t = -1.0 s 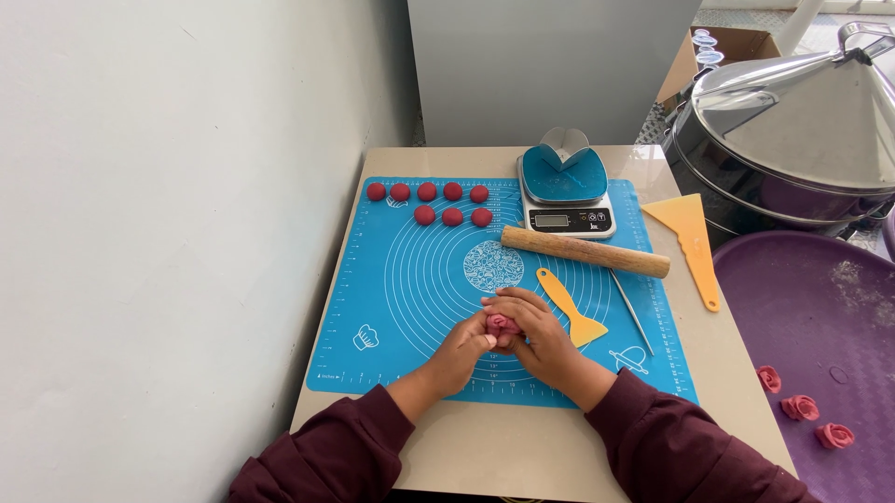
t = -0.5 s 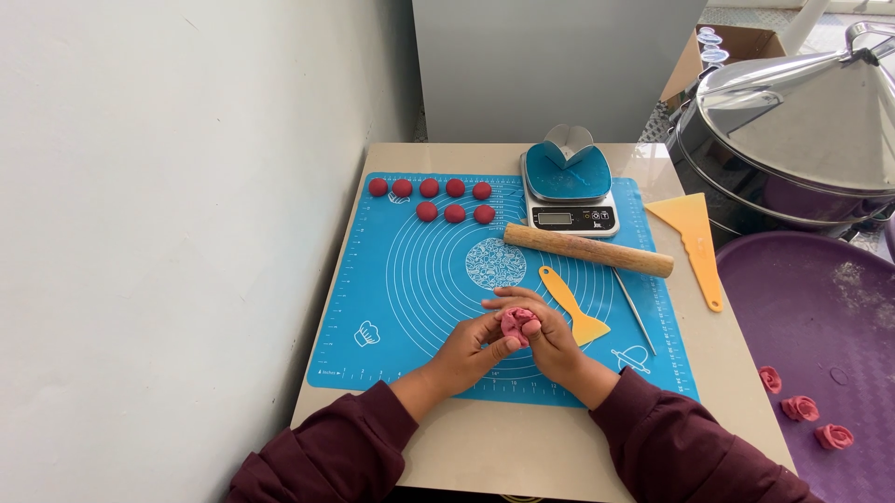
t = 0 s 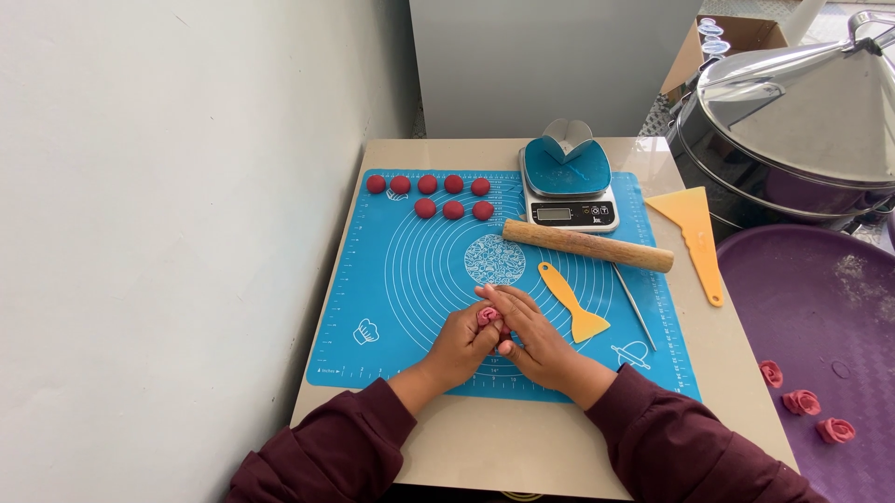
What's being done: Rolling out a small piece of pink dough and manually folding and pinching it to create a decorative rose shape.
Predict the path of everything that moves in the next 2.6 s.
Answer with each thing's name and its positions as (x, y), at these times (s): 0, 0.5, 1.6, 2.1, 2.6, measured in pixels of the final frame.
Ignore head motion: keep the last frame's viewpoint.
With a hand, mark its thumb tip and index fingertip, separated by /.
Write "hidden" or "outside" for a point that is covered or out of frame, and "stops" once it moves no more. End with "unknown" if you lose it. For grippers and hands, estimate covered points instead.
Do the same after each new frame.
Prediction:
pink dough rose: (494, 321) (498, 333) (514, 332) (504, 320) (495, 323)
left hand: (498, 319)/(502, 332) (514, 341)/(513, 340) (507, 326)/(536, 330) (498, 318)/(518, 318) (489, 308)/(505, 319)
right hand: (496, 355)/(485, 289) (490, 341)/(480, 314) (503, 340)/(501, 330) (510, 345)/(495, 288) (491, 350)/(486, 293)

